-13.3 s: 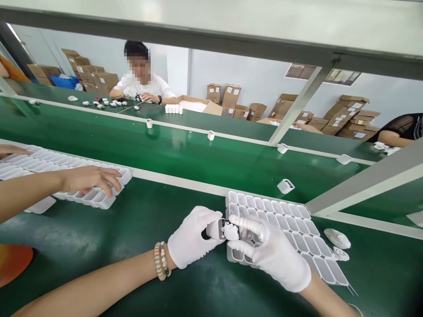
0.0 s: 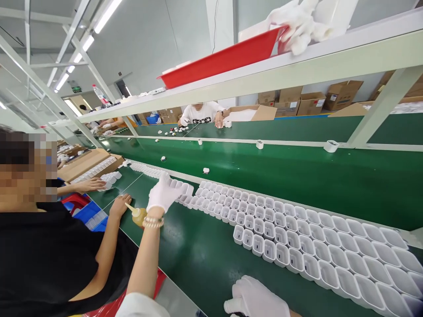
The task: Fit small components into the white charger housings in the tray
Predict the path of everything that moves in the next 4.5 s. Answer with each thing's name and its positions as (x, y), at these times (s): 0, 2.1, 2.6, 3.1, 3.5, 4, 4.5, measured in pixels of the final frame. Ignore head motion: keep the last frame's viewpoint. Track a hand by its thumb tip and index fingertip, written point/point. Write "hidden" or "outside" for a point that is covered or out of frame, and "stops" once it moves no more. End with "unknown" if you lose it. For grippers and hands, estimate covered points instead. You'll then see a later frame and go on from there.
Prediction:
bunch of white charger housings: (180, 188) (188, 215) (194, 204) hidden hidden hidden hidden
small white-capped circuit component: (206, 171) (206, 171) (206, 171) (206, 171) (206, 171) (273, 185) (280, 190)
left hand: (186, 187)/(169, 176) (191, 214)/(178, 199) (197, 209)/(186, 199) (191, 196)/(189, 205) (185, 201)/(189, 194) (194, 208)/(195, 195) (203, 209)/(201, 194)

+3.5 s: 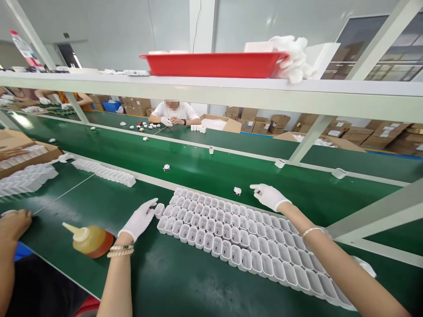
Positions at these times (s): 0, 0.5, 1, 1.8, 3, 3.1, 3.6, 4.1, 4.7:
white charger housing: (159, 210) (160, 209) (170, 223) (230, 252) (238, 249) (240, 250) (246, 258) (257, 194) (268, 198)
small white-capped circuit component: (237, 191) (242, 193) (262, 203) (252, 251) (249, 248) (248, 250) (249, 255) (265, 194) hidden
small white-capped circuit component: (167, 167) (167, 167) (167, 167) (167, 167) (167, 167) (167, 167) (167, 167) (167, 167) (238, 187)
left hand: (154, 212)/(158, 203) (165, 219)/(166, 203) (182, 224)/(180, 206) (233, 265)/(237, 245) (234, 267)/(233, 241) (234, 266)/(233, 243) (239, 272)/(240, 248) (164, 230)/(162, 219) (158, 230)/(155, 239)
right hand: (248, 193)/(248, 191) (241, 195)/(240, 192) (257, 209)/(252, 195) (249, 273)/(239, 249) (240, 275)/(238, 262) (237, 278)/(237, 264) (232, 271)/(232, 268) (253, 191)/(254, 185) (233, 185)/(233, 182)

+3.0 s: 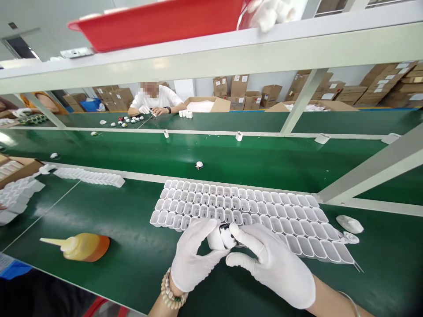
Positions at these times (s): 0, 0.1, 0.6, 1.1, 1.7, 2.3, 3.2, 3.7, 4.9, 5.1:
white charger housing: (217, 238) (219, 239) (224, 246) (246, 173) (276, 177) (383, 190) stops
small white-capped circuit component: (227, 236) (228, 237) (231, 241) (247, 180) hidden hidden hidden hidden hidden hidden
white charger housing: (155, 217) (155, 217) (155, 217) (155, 217) (150, 225) (214, 238) (210, 240) (210, 243) (218, 249) (217, 248)
small white-capped circuit component: (199, 165) (199, 165) (199, 165) (199, 165) (225, 169) (229, 224) (223, 240) (223, 243) stops
left hand: (225, 249)/(219, 227) (225, 248)/(219, 229) (230, 253)/(227, 232) (159, 224)/(155, 214) (153, 225)/(152, 233) (218, 244)/(211, 220) (223, 249)/(216, 228) (222, 251)/(213, 225) (223, 253)/(218, 237) (224, 261)/(215, 243)
right hand: (230, 258)/(230, 244) (227, 260)/(229, 246) (224, 254)/(225, 250) (244, 171)/(245, 165) (224, 167)/(225, 165) (232, 225)/(229, 207) (234, 251)/(225, 234) (236, 255)/(224, 240) (224, 250)/(223, 237) (221, 257)/(220, 235)

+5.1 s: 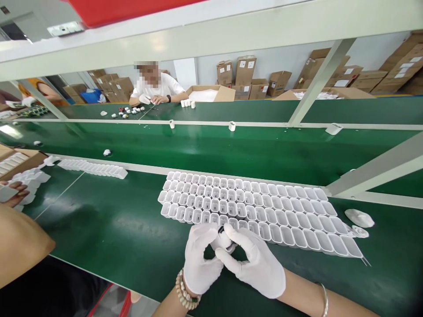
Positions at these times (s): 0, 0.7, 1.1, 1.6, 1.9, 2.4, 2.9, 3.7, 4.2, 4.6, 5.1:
white charger housing: (221, 240) (222, 244) (222, 245) (231, 247) (225, 250) (230, 258) (228, 242) (258, 167) (264, 168) stops
small white-capped circuit component: (225, 238) (225, 239) (225, 244) (234, 245) (227, 250) (233, 256) (231, 243) (256, 167) hidden hidden hidden
left hand: (227, 252)/(219, 235) (226, 254)/(218, 237) (228, 256)/(217, 233) (228, 253)/(230, 244) (237, 274)/(220, 233) (238, 270)/(231, 251) (236, 260)/(225, 224) (166, 209)/(170, 201) (163, 211)/(167, 198) unknown
right hand: (224, 249)/(224, 227) (224, 251)/(214, 237) (222, 253)/(217, 221) (224, 248)/(215, 227) (223, 247)/(214, 231) (226, 258)/(211, 234) (225, 263)/(210, 239) (248, 173)/(251, 163) (230, 183)/(227, 171) (195, 281)/(186, 266) (201, 271)/(190, 262)

